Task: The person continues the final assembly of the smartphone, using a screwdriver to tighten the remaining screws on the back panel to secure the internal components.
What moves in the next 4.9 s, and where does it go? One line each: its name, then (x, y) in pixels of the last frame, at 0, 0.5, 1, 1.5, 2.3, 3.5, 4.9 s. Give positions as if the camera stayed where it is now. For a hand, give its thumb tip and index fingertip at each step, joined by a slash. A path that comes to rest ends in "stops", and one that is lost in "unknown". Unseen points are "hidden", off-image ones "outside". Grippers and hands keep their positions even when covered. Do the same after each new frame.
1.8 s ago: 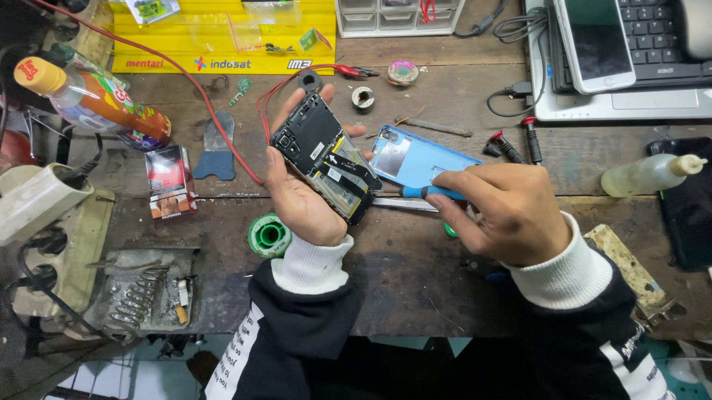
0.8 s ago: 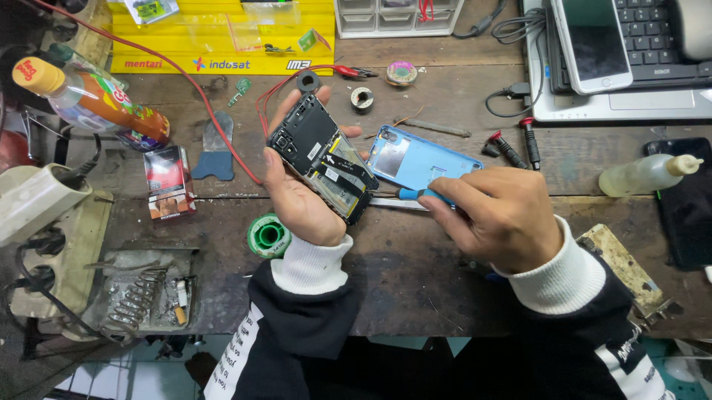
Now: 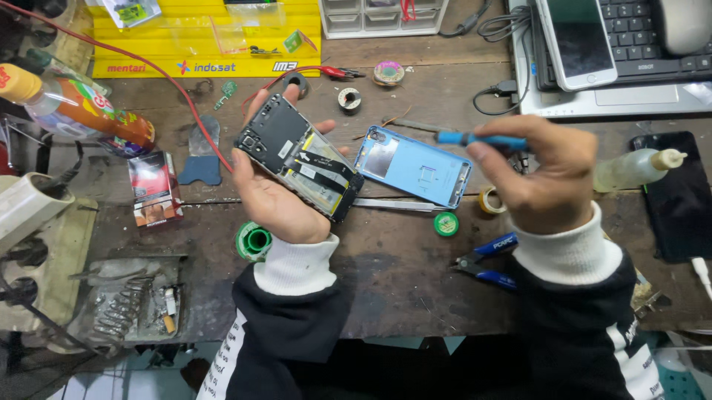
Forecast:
opened smartphone with exposed battery: (299, 159) (305, 158) (306, 158) (355, 182) (359, 185) (350, 179) (317, 165)
blue precision screwdriver: (467, 139) (437, 165) (437, 162) (473, 132) (469, 138) (483, 125) (424, 195)
left hand: (238, 150)/(266, 92) (244, 146)/(277, 93) (245, 146)/(279, 93) (315, 130)/(357, 95) (316, 134)/(392, 121) (306, 133)/(354, 101) (260, 148)/(304, 105)
right hand: (472, 141)/(480, 133) (437, 165)/(443, 167) (438, 164)/(442, 163) (481, 128)/(491, 123) (477, 137)/(488, 130) (501, 129)/(510, 120) (437, 195)/(441, 195)

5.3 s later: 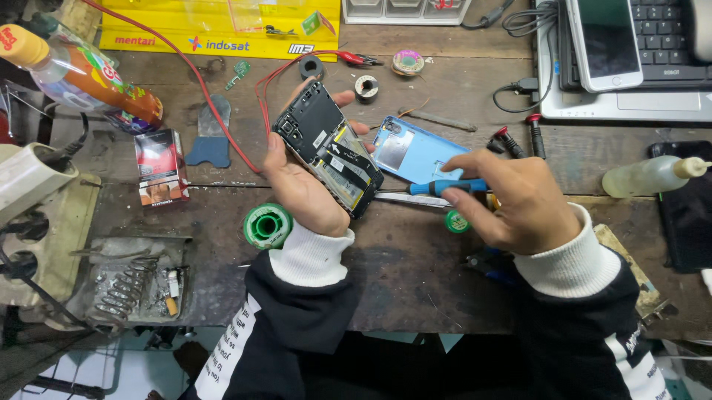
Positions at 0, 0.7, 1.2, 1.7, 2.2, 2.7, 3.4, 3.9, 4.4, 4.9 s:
opened smartphone with exposed battery: (328, 149) (329, 148) (331, 148) (330, 149) (330, 148) (328, 148) (318, 145) (319, 147) (321, 147) (388, 191)
blue precision screwdriver: (436, 188) (434, 187) (433, 189) (434, 189) (434, 190) (433, 189) (538, 111) (519, 159) (516, 159) (536, 142)
left hand: (273, 135)/(311, 83) (276, 134)/(313, 85) (277, 133)/(313, 83) (277, 133)/(314, 85) (276, 133)/(313, 84) (274, 134)/(311, 84) (258, 134)/(302, 90) (260, 133)/(310, 93) (264, 133)/(316, 93) (356, 124)/(427, 114)
right hand: (448, 195)/(453, 176) (442, 191)/(451, 181) (441, 194)/(446, 183) (443, 196)/(443, 180) (446, 194)/(445, 181) (438, 203)/(437, 179) (550, 115)/(563, 108) (529, 152)/(543, 149) (523, 152)/(536, 154) (555, 152)/(575, 136)

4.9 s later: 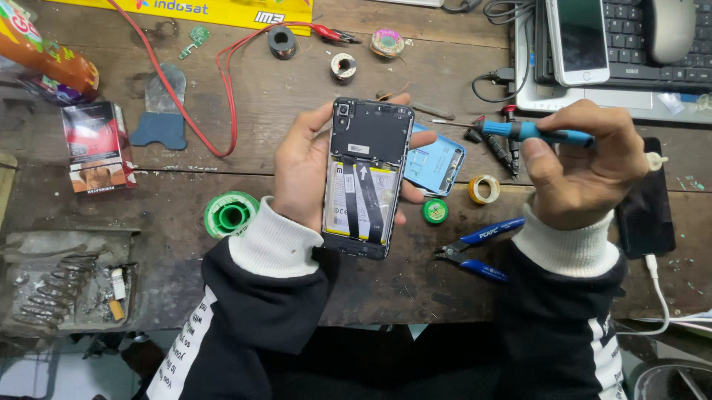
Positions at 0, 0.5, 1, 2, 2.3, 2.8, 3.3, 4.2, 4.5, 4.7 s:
blue precision screwdriver: (516, 131) (500, 138) (494, 138) (489, 134) (485, 137) (495, 137) stops
left hand: (335, 103)/(410, 97) (332, 105)/(417, 123) (337, 108)/(421, 124) (336, 107)/(410, 101) (338, 107)/(412, 122) (336, 108)/(412, 116) (337, 109)/(406, 98) (337, 108)/(414, 119) stops
right hand: (534, 141)/(554, 126) (517, 147)/(536, 130) (512, 146)/(527, 131) (500, 137)/(516, 134) (491, 140)/(511, 138) (510, 140)/(526, 135) stops

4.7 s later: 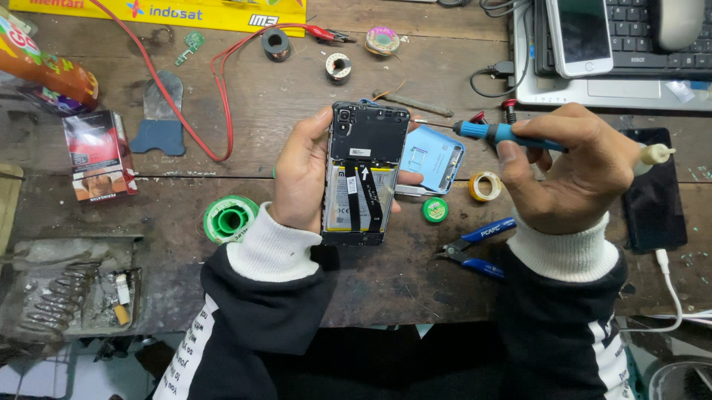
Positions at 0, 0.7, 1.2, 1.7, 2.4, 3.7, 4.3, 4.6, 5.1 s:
opened smartphone with exposed battery: (365, 174) (312, 140) (306, 139) (307, 139) (300, 134) stops
blue precision screwdriver: (493, 132) (450, 173) (437, 173) (429, 175) (423, 173) stops
left hand: (329, 109)/(406, 117) (249, 102)/(315, 74) (244, 101)/(317, 77) (252, 103)/(321, 79) (244, 107)/(310, 74) stops
right hand: (506, 135)/(523, 128) (467, 173)/(475, 167) (451, 174)/(458, 168) (444, 177)/(445, 174) (441, 178)/(447, 168) (446, 176)/(448, 147) (441, 172)/(447, 159) (443, 175)/(446, 152) (437, 175)/(440, 155)

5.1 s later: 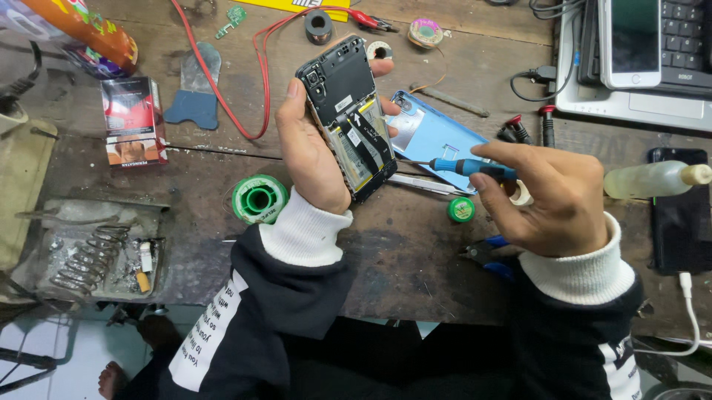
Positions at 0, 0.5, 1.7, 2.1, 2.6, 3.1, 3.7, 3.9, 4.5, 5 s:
opened smartphone with exposed battery: (346, 118) (350, 118) (381, 145) (403, 169) (403, 168) (404, 169) (356, 129) (359, 129) (358, 129) (345, 118)
blue precision screwdriver: (461, 167) (465, 166) (554, 130) (548, 136) (543, 137) (539, 137) (467, 186) (464, 185) (457, 186) (446, 185)
left hand: (293, 86)/(363, 59) (297, 85)/(363, 57) (341, 82)/(407, 59) (377, 95)/(456, 102) (377, 97)/(457, 115) (384, 98)/(443, 78) (299, 81)/(353, 41) (305, 80)/(359, 42) (307, 83)/(357, 43) (296, 91)/(329, 34)
right hand: (475, 174)/(481, 153) (472, 171)/(484, 157) (570, 126)/(578, 120) (568, 132)/(577, 127) (560, 133)/(571, 128) (552, 133)/(565, 126) (477, 186)/(488, 173) (476, 186)/(486, 174) (463, 191)/(471, 180) (455, 194)/(465, 178)

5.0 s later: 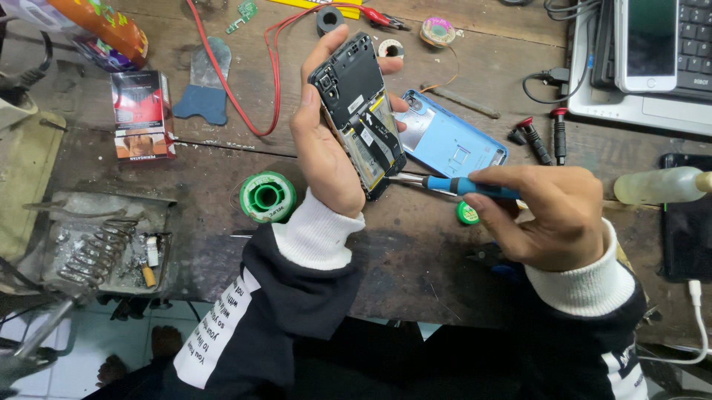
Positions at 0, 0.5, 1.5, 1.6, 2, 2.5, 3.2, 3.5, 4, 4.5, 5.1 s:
blue precision screwdriver: (457, 186) (456, 183) (456, 183) (458, 184) (459, 183) (457, 184) (456, 183) (456, 183) (456, 183) (456, 185) (473, 178)
right hand: (467, 194)/(477, 179) (473, 195)/(480, 165) (477, 195)/(477, 176) (474, 192)/(479, 180) (481, 188)/(480, 172) (473, 192)/(478, 174) (472, 195)/(475, 170) (471, 193)/(478, 179) (469, 196)/(478, 176) (468, 195)/(473, 174) (481, 185)/(493, 167)

